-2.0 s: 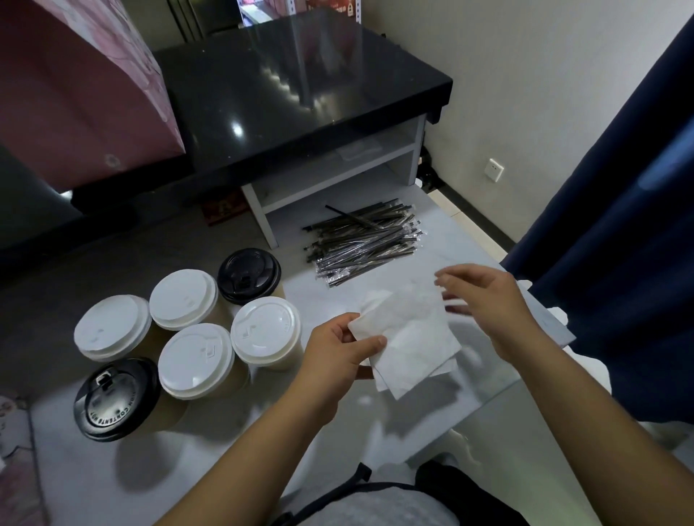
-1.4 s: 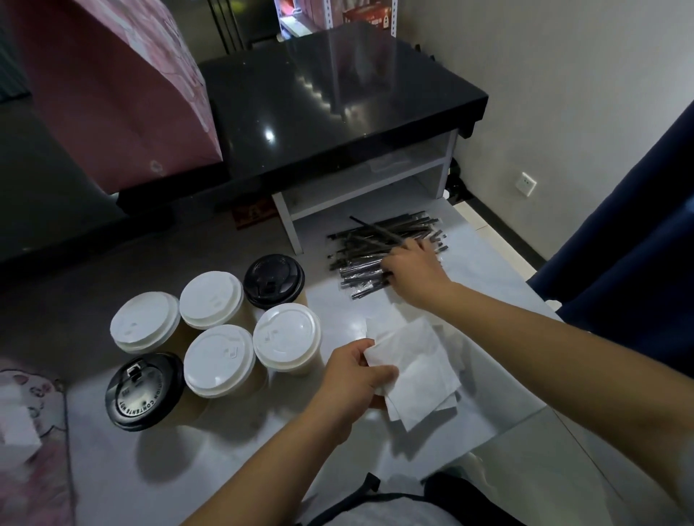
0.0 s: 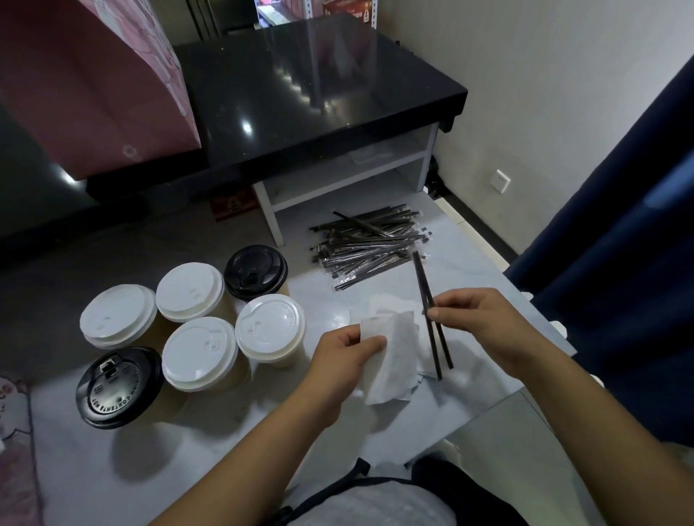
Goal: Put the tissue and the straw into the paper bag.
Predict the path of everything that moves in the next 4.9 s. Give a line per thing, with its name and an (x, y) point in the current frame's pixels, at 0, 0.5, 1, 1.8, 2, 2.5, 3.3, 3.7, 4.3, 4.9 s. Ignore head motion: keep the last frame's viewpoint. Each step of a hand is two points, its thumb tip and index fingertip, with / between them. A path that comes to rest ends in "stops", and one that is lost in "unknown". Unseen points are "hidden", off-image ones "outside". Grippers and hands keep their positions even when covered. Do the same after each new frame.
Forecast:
white tissue: (390, 356) (387, 368) (393, 378) (389, 368) (391, 361) (386, 359) (396, 359) (402, 341) (397, 330) outside
pair of wrapped black straws: (432, 314) (402, 366) (401, 357) (395, 347) (388, 342) (383, 340) (390, 345) (404, 331) (336, 281) outside
left hand: (383, 337)/(389, 329) (391, 342)/(402, 344) (392, 346)/(395, 338) (380, 327)/(383, 320) (376, 326)/(379, 320) (372, 322)/(374, 318) (380, 324)/(381, 318) (391, 353)/(409, 329) (384, 327)/(381, 312) (60, 464)/(29, 429)
right hand: (429, 317)/(425, 311) (404, 367)/(400, 367) (398, 358)/(394, 350) (412, 362)/(406, 355) (411, 361)/(407, 361) (408, 354)/(412, 373) (410, 384)/(411, 394) (425, 375)/(424, 380) (422, 349)/(404, 334) (52, 449)/(4, 471)

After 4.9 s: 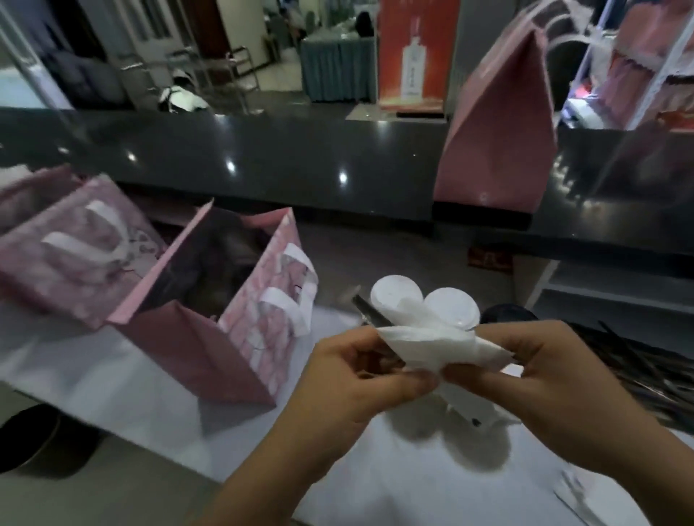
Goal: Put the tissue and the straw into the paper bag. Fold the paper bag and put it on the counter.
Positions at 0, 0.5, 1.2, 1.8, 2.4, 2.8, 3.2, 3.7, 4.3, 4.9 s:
white tissue: (442, 347) (254, 230) (177, 253) (159, 270) (150, 269) hidden hidden hidden hidden hidden
pair of wrapped black straws: (371, 311) (228, 242) (175, 285) hidden hidden hidden hidden hidden hidden hidden
pink paper bag with white handles: (217, 314) (192, 298) (145, 286) (146, 272) (171, 281) (181, 304) (138, 300) (158, 309) (169, 321) (172, 326)
left hand: (429, 383)/(430, 351) (163, 280)/(135, 232) (148, 274)/(146, 215) (138, 250)/(149, 216) (142, 250)/(165, 218) (28, 306)/(84, 230) (91, 331)/(80, 233) (112, 308)/(118, 241) (111, 355)/(128, 267) (124, 348)/(144, 295)
right hand: (444, 373)/(434, 369) (308, 255)/(282, 240) (216, 249)/(198, 253) (188, 259)/(178, 256) (273, 219)/(276, 234) (247, 294)/(269, 269) (231, 322)/(263, 229) (245, 305)/(251, 251) (209, 360)/(266, 312) (236, 354)/(250, 321)

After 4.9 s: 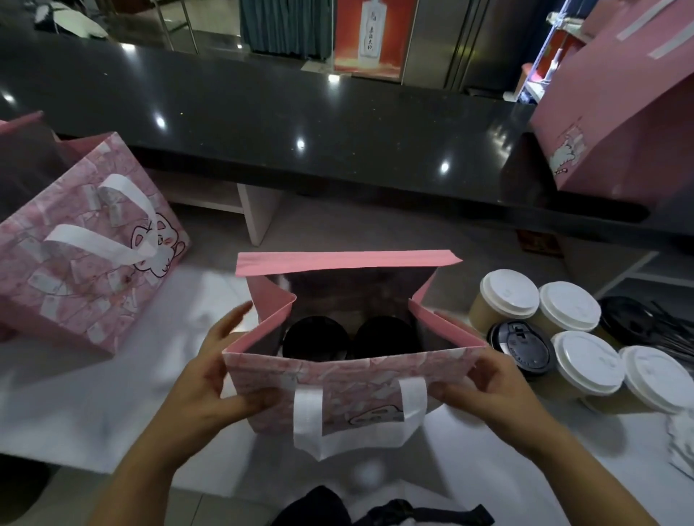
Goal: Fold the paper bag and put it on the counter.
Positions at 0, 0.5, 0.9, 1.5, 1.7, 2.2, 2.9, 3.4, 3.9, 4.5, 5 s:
pink paper bag with white handles: (349, 363) (350, 355) (351, 359) (360, 374) (361, 379) (369, 397) (368, 374) (372, 383) (363, 378) (363, 384) (358, 363)
left hand: (282, 401)/(272, 320) (273, 373)/(282, 312) (272, 319)/(270, 287) (279, 309)/(252, 272) (279, 316)/(289, 289) (278, 334)/(288, 310) (269, 325)/(287, 311) (390, 321)/(387, 305) (308, 334)/(323, 324) (267, 340)/(288, 331) (258, 308)/(273, 317)
right hand: (430, 389)/(425, 344) (428, 356)/(409, 319) (433, 315)/(419, 299) (445, 303)/(459, 285) (447, 305)/(443, 281) (466, 338)/(454, 328) (465, 341)/(460, 330) (389, 338)/(386, 333) (443, 353)/(438, 348) (464, 345)/(460, 342) (434, 271)/(448, 250)

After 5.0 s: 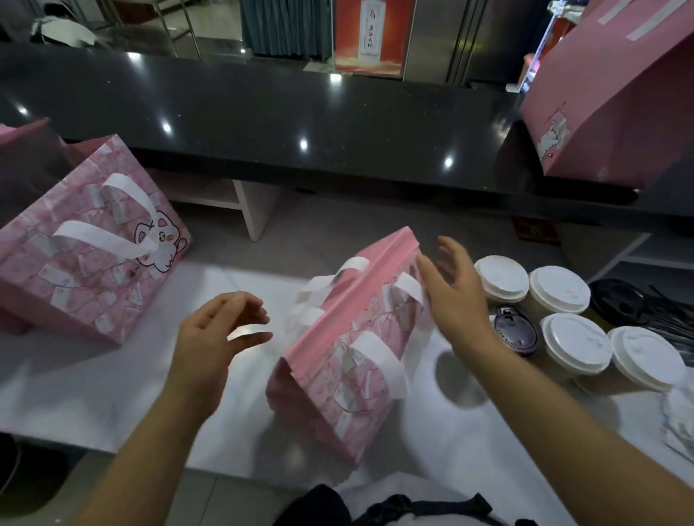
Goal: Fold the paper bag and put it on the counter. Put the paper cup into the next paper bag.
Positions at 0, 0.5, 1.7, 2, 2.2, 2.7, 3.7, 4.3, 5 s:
pink paper bag with white handles: (349, 347) (363, 342) (466, 147) (477, 115) (481, 117) (493, 87) (498, 82) (492, 76) (492, 76)
left hand: (250, 293)/(265, 302) (310, 346)/(333, 351) (403, 136)/(417, 117) (463, 97)/(442, 72) (466, 107)/(448, 67) (469, 72)/(466, 53) (465, 102)/(455, 65) (401, 203)/(376, 126) (173, 363)/(96, 295)
right hand: (420, 256)/(435, 236) (427, 328)/(406, 319) (553, 142)/(534, 118) (556, 94)/(540, 82) (520, 112)/(546, 74) (546, 89)/(548, 62) (549, 105)/(562, 85) (457, 193)/(479, 119) (255, 327)/(227, 259)

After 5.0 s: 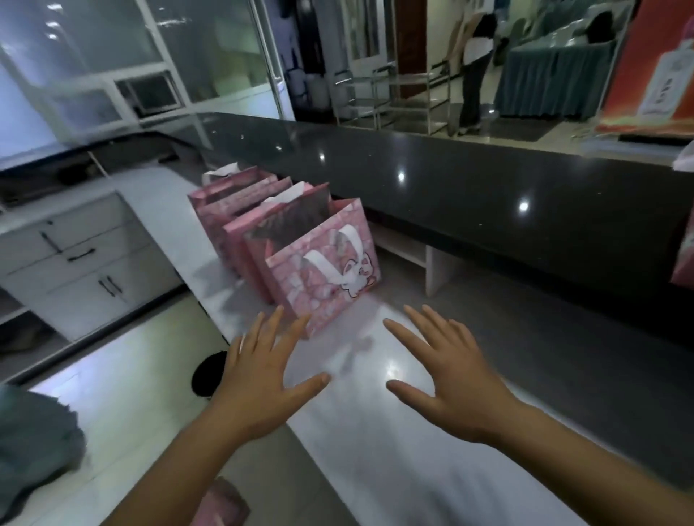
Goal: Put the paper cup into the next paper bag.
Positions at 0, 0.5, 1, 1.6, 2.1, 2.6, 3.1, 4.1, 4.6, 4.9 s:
pink paper bag with white handles: (320, 262) (320, 262) (311, 264) (359, 315) (493, 422) (511, 433) (515, 430) (490, 398) (485, 382) (496, 383)
brown cardboard cup carrier: hidden hidden hidden (330, 301) (493, 423) (527, 443) (491, 431) (515, 461) (491, 419) (492, 452)
left hand: (325, 375)/(305, 308) (248, 246)/(236, 207) (256, 224)/(268, 208) (304, 248)/(315, 239) (429, 346)/(446, 333) (457, 369)/(475, 349) (437, 348)/(457, 335) (424, 336)/(447, 317) (432, 331)/(466, 314) (480, 367)/(537, 294)
right hand: (386, 379)/(387, 316) (289, 271)/(293, 223) (303, 240)/(306, 238) (370, 309)/(373, 303) (595, 456)/(578, 438) (580, 455)/(550, 421) (515, 472)/(502, 462) (526, 493)/(530, 495) (508, 399)/(494, 379) (649, 389)/(635, 334)

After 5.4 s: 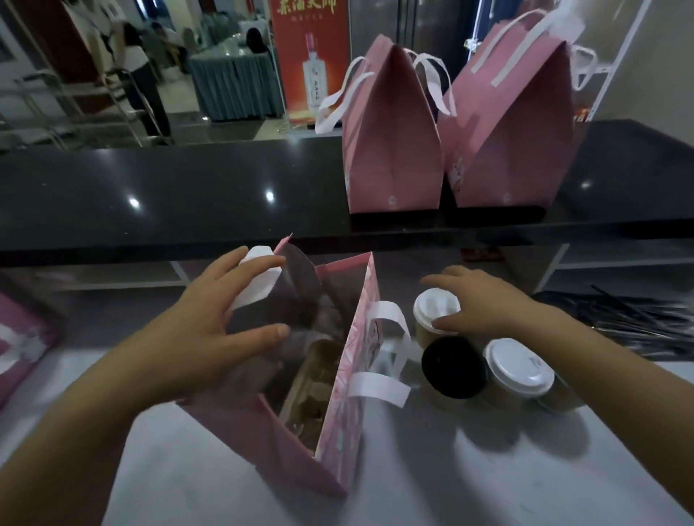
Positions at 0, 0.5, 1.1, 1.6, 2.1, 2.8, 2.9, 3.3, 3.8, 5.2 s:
pink paper bag with white handles: (304, 374) (305, 380) (292, 377) (261, 373) (237, 371) (240, 385) (239, 388) (244, 396) (258, 413) (313, 413)
paper cup with white lid: (437, 314) (436, 313) (381, 205) (289, 343) (305, 356) (318, 364) (319, 366) (313, 365) (324, 362) (324, 362)
paper cup with black lid: (453, 371) (453, 371) (453, 371) (453, 371) (453, 371) (453, 371) (453, 371) (453, 371) (453, 371) (469, 261)
left hand: (293, 335)/(294, 253) (263, 310)/(279, 261) (247, 326)/(242, 269) (214, 336)/(187, 283) (188, 359)/(177, 290) (204, 370)/(182, 301) (206, 370)/(186, 302) (205, 372)/(201, 305) (237, 373)/(221, 275) (274, 420)/(245, 353)
right hand: (432, 324)/(418, 279) (431, 335)/(412, 295) (383, 265)/(347, 172) (283, 365)/(256, 316) (296, 365)/(284, 326) (318, 373)/(301, 338) (319, 372)/(302, 340) (306, 379)/(292, 340) (326, 318)/(310, 270) (468, 313)/(436, 219)

